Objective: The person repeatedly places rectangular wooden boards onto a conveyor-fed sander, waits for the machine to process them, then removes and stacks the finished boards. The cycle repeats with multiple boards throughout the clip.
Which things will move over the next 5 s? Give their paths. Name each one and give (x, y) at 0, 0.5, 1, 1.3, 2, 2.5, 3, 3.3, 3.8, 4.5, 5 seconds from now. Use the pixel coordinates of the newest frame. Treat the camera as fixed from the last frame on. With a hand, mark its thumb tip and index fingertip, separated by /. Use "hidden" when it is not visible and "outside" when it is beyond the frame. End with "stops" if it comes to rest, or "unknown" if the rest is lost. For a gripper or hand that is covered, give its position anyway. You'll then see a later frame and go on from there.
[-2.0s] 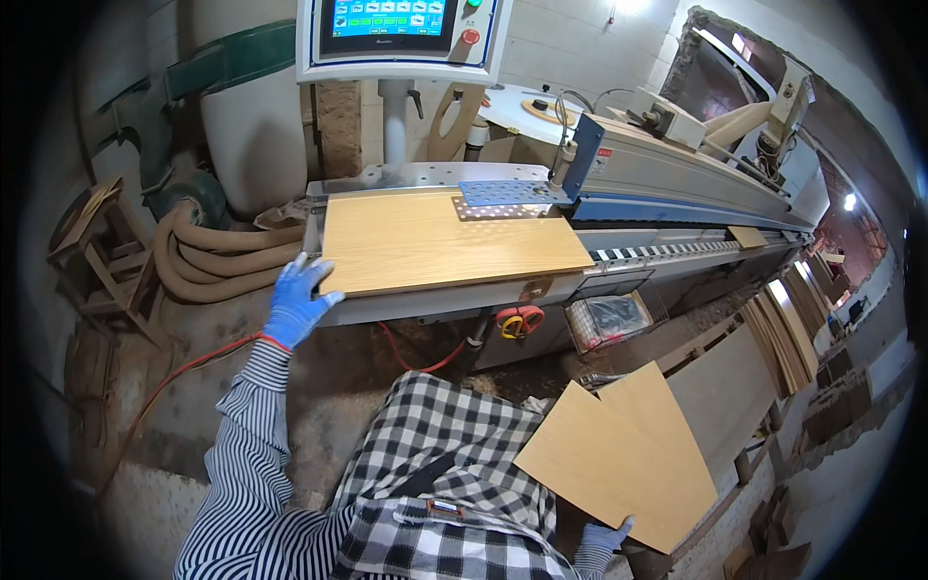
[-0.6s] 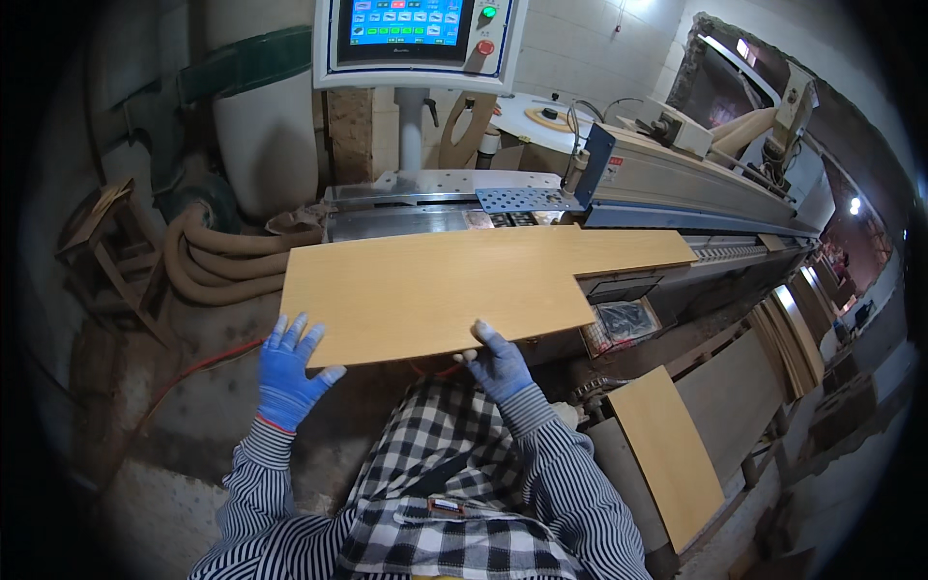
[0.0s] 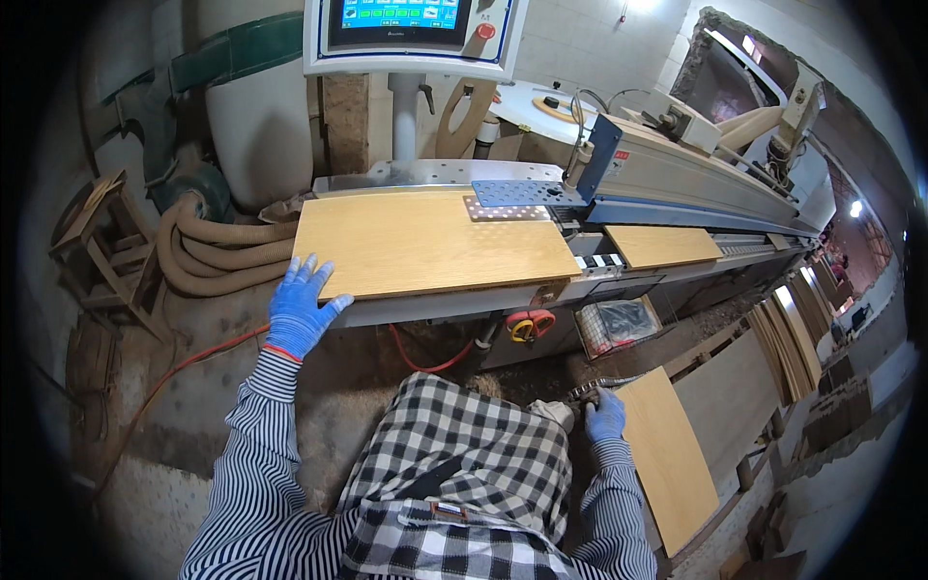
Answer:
light wooden board: (432, 244) (436, 243) (438, 243) (440, 245) (439, 248) (449, 248) (480, 242) (511, 242) (736, 239) stops
light wooden board: (670, 454) (672, 458) (612, 475) (606, 471) (604, 472) (603, 470) (605, 468) (606, 467) (587, 398) (415, 278) (442, 253)
left hand: (349, 301)/(326, 265) (348, 300)/(326, 264) (350, 298)/(327, 263) (332, 298)/(319, 265) (305, 300)/(297, 270) (316, 298)/(307, 266) (362, 293)/(349, 259) (419, 286)/(406, 250) (408, 306)/(400, 263) (304, 347)/(287, 311) (300, 300)/(292, 268)
right hand: (588, 405)/(595, 387) (599, 412)/(601, 405) (507, 471)/(510, 462) (569, 508)/(555, 518) (610, 515)/(597, 506) (617, 519)/(605, 510) (623, 519)/(614, 508) (625, 520)/(623, 509) (631, 474)/(622, 464) (466, 306)/(456, 307) (571, 457)/(566, 453)

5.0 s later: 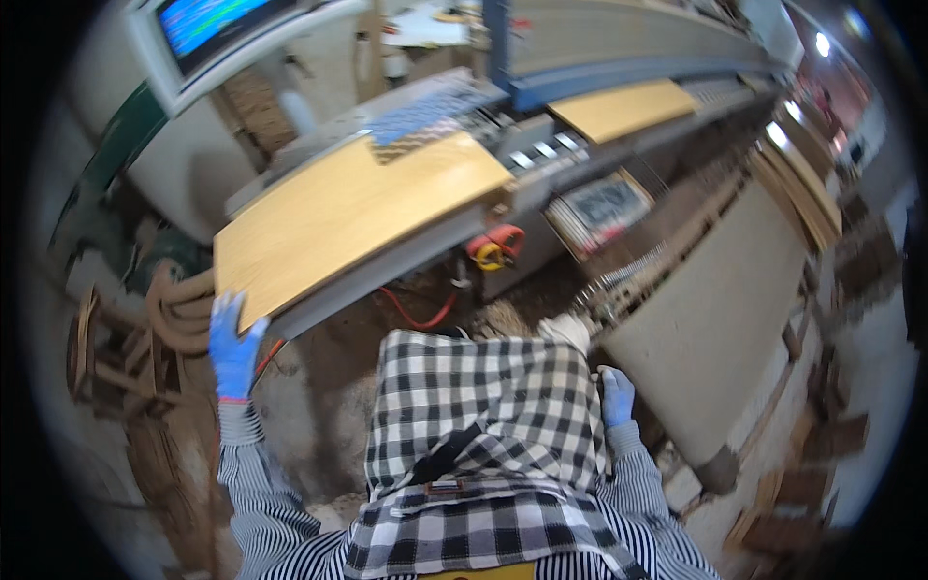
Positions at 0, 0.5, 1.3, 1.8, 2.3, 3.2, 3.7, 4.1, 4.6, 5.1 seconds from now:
light wooden board: (355, 220) (520, 187) (525, 149) (408, 148) (405, 154) (454, 166) (711, 115) stops
left hand: (261, 326)/(241, 300) (227, 331)/(209, 302) (225, 346)/(213, 316) (241, 344)/(223, 315) (243, 341)/(224, 313) (327, 287)/(298, 252) (344, 274)/(315, 249) (339, 273)/(313, 249) (335, 271)/(315, 246) (333, 269)/(313, 246)
right hand: (603, 374)/(597, 370) (579, 351)/(571, 355) (550, 331)/(551, 336) (547, 341)/(550, 340) (546, 340)/(550, 341) (549, 339)/(553, 340) (555, 334)/(557, 336) stops

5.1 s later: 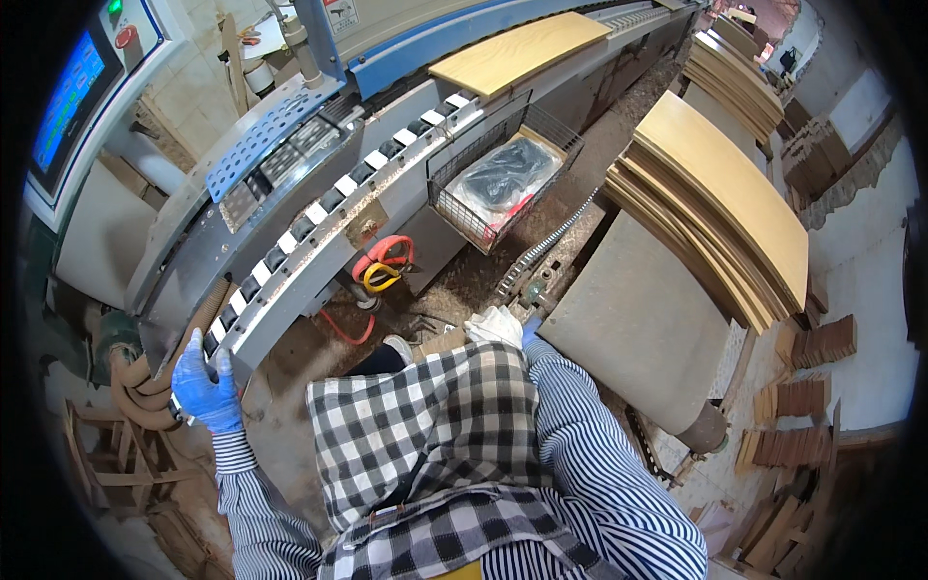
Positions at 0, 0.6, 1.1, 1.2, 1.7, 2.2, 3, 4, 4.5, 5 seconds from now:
light wooden board: (731, 194) (731, 194) (731, 194) (731, 194) (731, 194) (719, 299) (703, 281) (249, 422) (125, 450) (118, 431)
light wooden board: hidden hidden hidden hidden hidden hidden (715, 351) (715, 351) (715, 351) (716, 332)
left hand: (223, 350)/(198, 334) (221, 352)/(196, 336) (222, 349)/(196, 332) (221, 348)/(196, 332) (266, 389)/(238, 363) (326, 407)/(319, 407) (356, 439)/(352, 429) (299, 484)/(242, 450) (212, 416)/(184, 403) (230, 360)/(184, 346)
right hand: (486, 316)/(489, 314) (484, 315)/(487, 311) (491, 313)/(495, 308) (492, 313)/(497, 308) (522, 340)/(522, 334) (568, 231)/(566, 196) (723, 344)/(706, 348) (455, 350)/(448, 342) (359, 318)/(337, 296) (560, 250)/(555, 215)

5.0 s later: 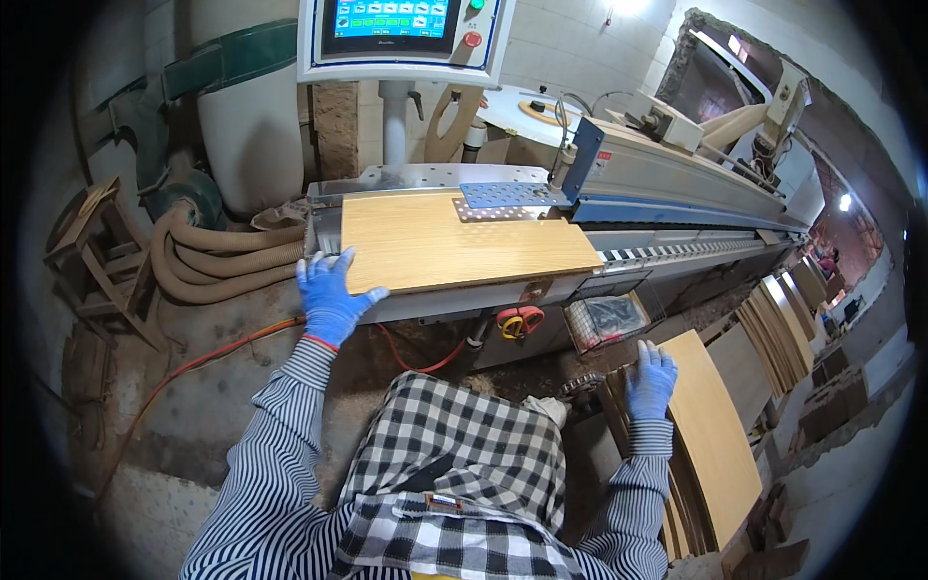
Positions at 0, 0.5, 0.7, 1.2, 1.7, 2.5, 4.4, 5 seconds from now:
light wooden board: (467, 244) (754, 241) stops
light wooden board: (709, 432) (707, 438) (705, 437) (692, 440) (675, 439) (416, 273) (424, 242) (436, 243)
light wooden board: hidden hidden hidden hidden (702, 369) (702, 369) (689, 441) (679, 440)
left hand: (385, 293)/(351, 253) (389, 293)/(371, 252) (386, 291)/(372, 253) (385, 291)/(373, 258) (387, 300)/(373, 258) (330, 338)/(310, 306) (322, 301)/(307, 271) (319, 300)/(307, 271)
right hand: (632, 369)/(640, 346) (633, 397)/(636, 380) (631, 432)/(631, 429) (682, 474)/(668, 471) (687, 502)/(681, 502) (494, 318)/(481, 311) (684, 467)/(670, 462) (697, 490)/(686, 482)

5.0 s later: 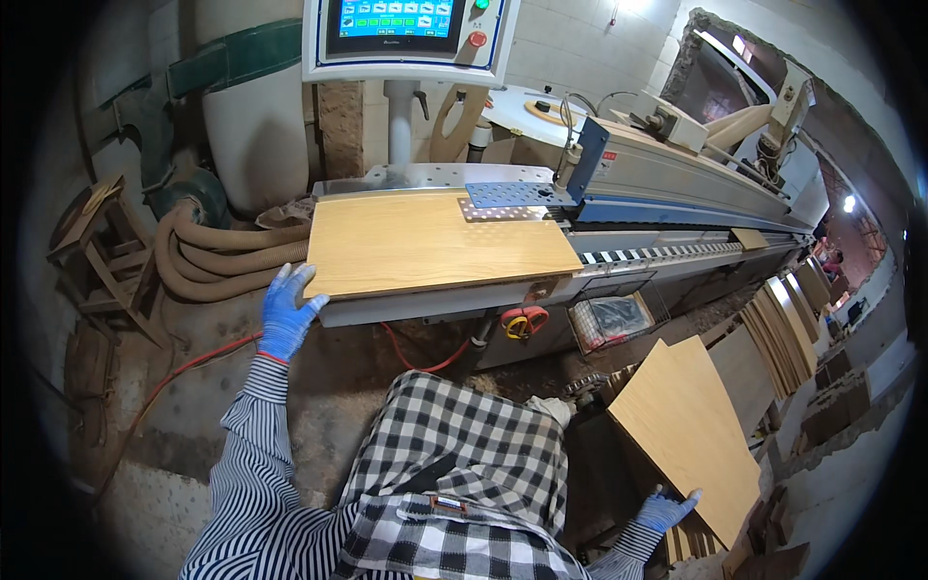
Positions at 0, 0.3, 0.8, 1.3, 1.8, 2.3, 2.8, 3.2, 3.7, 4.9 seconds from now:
light wooden board: (439, 242) (480, 245) (758, 243) stops
light wooden board: (682, 441) (682, 442) (675, 447) (636, 403) (451, 306) (422, 244) (427, 243) (429, 243) (433, 244) (445, 243)
light wooden board: (696, 360) (696, 360) (696, 360) (696, 360) (696, 360) (696, 360) (707, 436) (702, 437) (683, 442) (677, 441)
left hand: (323, 300)/(310, 270) (376, 292)/(362, 264) (415, 298)/(403, 258) (413, 347)/(393, 289) (354, 375)/(333, 331) (344, 298)/(324, 268) (347, 295)/(325, 265) (347, 297)/(323, 267) (346, 296)/(325, 266) (327, 299)/(319, 273)
right hand: (700, 491)/(689, 482) (707, 496)/(697, 484) (692, 504)/(683, 499) (673, 483)/(664, 477) (514, 345)/(506, 341) (614, 358)/(625, 332) (640, 390)/(642, 382) (671, 447)/(651, 446) (666, 461)/(650, 460) (699, 488)/(686, 477)

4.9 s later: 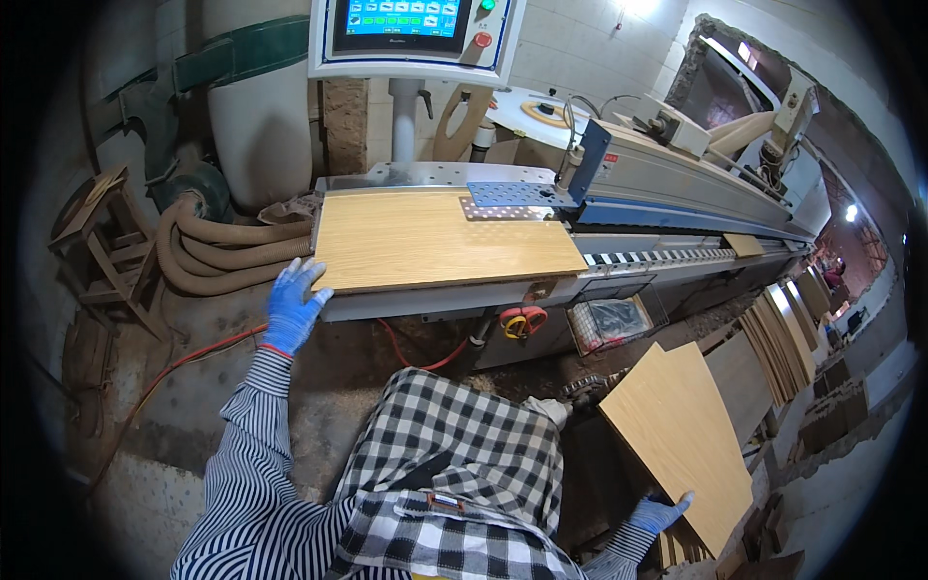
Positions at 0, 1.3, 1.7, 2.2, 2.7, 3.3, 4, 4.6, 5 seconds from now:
light wooden board: (445, 239) (717, 240) stops
light wooden board: (673, 445) (570, 351) (428, 288) (421, 239) (424, 241) (425, 240) (425, 242) (439, 241) (458, 239)
light wooden board: (695, 365) (695, 365) (695, 365) (695, 365) (700, 444) (695, 449) (679, 452) stops
left hand: (327, 294)/(320, 267) (419, 388)/(402, 325) (340, 351)/(321, 313) (348, 294)/(328, 263) (349, 293)/(329, 261) (352, 293)/(328, 262) (304, 297)/(296, 270) (320, 295)/(310, 265) (348, 291)/(336, 261)
right hand: (694, 492)/(681, 482) (619, 429)/(612, 418) (498, 331)/(486, 328) (623, 365)/(633, 340) (629, 407)/(631, 387) (685, 469)/(668, 466) (671, 477)/(657, 469) (687, 494)/(673, 484) (691, 501)/(680, 489)

